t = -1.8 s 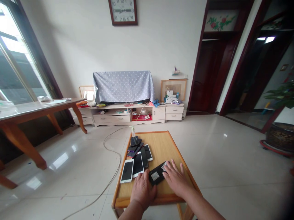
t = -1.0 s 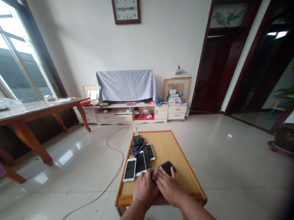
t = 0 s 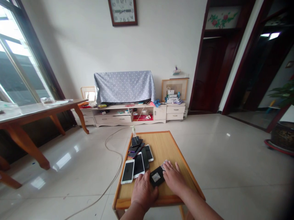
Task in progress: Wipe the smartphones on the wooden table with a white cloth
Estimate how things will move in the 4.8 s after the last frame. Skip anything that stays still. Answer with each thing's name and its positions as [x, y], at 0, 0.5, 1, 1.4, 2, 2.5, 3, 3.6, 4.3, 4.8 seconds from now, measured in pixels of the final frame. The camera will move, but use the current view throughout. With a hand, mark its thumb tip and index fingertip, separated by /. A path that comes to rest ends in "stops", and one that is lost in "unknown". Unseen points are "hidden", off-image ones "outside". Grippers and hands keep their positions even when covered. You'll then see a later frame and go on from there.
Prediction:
small white cloth: [165, 164] [165, 164] [165, 163] [159, 169] [164, 171] [161, 174] [166, 174] [167, 169] [173, 167] [169, 171]
right hand: [162, 173]/[161, 165] [163, 172]/[161, 165] [162, 170]/[160, 163] [159, 178]/[155, 170] [163, 180]/[161, 172] [159, 184]/[158, 175] [171, 171]/[169, 165] [164, 177]/[166, 169] [175, 166]/[173, 168] [172, 168]/[171, 162]

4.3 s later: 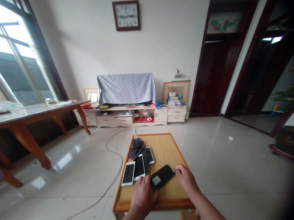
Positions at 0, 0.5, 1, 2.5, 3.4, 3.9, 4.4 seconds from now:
small white cloth: [174, 170] [170, 174] [164, 169] [160, 180] [155, 174] [154, 177] [154, 177]
right hand: [176, 169]/[174, 171] [172, 171]/[172, 165] [160, 177]/[162, 168] [159, 190]/[158, 178] [155, 181]/[153, 173] [155, 183]/[153, 174] [154, 185]/[151, 176]

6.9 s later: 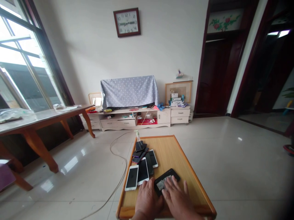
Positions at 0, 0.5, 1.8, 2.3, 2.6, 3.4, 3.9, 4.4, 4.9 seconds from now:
small white cloth: [166, 182] [169, 174] [160, 177] [164, 172] [163, 178] [173, 183] [170, 182] [162, 183] [159, 183]
right hand: [164, 190]/[164, 181] [165, 183]/[165, 175] [159, 186]/[155, 179] [163, 179]/[160, 172] [162, 186]/[160, 177] [172, 191]/[168, 184] [168, 190]/[165, 184] [163, 190]/[159, 184] [158, 190]/[152, 184]

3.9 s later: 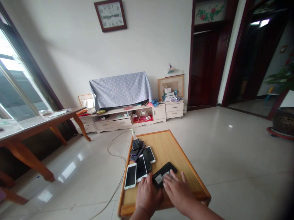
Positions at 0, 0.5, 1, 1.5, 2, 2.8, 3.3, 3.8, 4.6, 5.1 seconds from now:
small white cloth: [166, 175] [159, 178] [156, 178] [156, 170] [160, 178] [169, 169] [165, 166] [168, 166] [172, 168] [172, 163]
right hand: [165, 183]/[162, 178] [160, 184]/[156, 179] [155, 185]/[150, 180] [157, 174]/[153, 171] [161, 186]/[157, 178] [167, 176]/[165, 170] [163, 173]/[161, 167] [170, 170]/[166, 165] [173, 165]/[173, 168] [172, 157]/[173, 163]

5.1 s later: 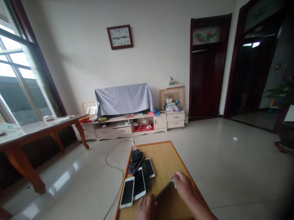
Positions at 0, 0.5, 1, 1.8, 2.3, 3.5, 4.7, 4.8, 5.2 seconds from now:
small white cloth: [173, 179] [171, 179] [158, 190] [164, 180] [168, 176] [169, 177] [166, 175] [160, 180] [161, 184]
right hand: [173, 172]/[174, 179] [171, 174]/[170, 176] [161, 187]/[157, 184] [166, 177]/[163, 179] [169, 173]/[166, 174] [172, 173]/[169, 174] [166, 176]/[162, 176] [161, 183]/[157, 182] [161, 186]/[156, 184]

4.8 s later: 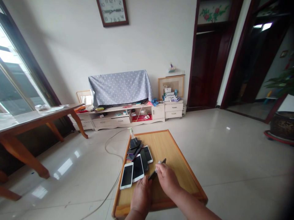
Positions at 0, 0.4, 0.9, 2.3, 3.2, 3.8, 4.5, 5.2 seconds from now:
black smartphone with a white sticker: [157, 170] [157, 172] [159, 170] [153, 163] [153, 164] [143, 164] [145, 165] [148, 169]
small white cloth: [158, 166] [158, 169] hidden [154, 159] [155, 157] [161, 166] [156, 161] [154, 170]
left hand: [148, 182]/[150, 181] [150, 184]/[151, 181] [156, 171]/[158, 168] [157, 167]/[160, 167] [156, 165]/[157, 165] [140, 157]/[141, 154] [142, 158]/[143, 153] [139, 157]/[143, 155]
right hand: [159, 168]/[155, 167] [159, 170]/[154, 169] [165, 169]/[162, 169] [156, 162]/[156, 165] [158, 159]/[156, 159] [161, 166]/[162, 170] [160, 156]/[159, 157] [152, 164]/[154, 167]

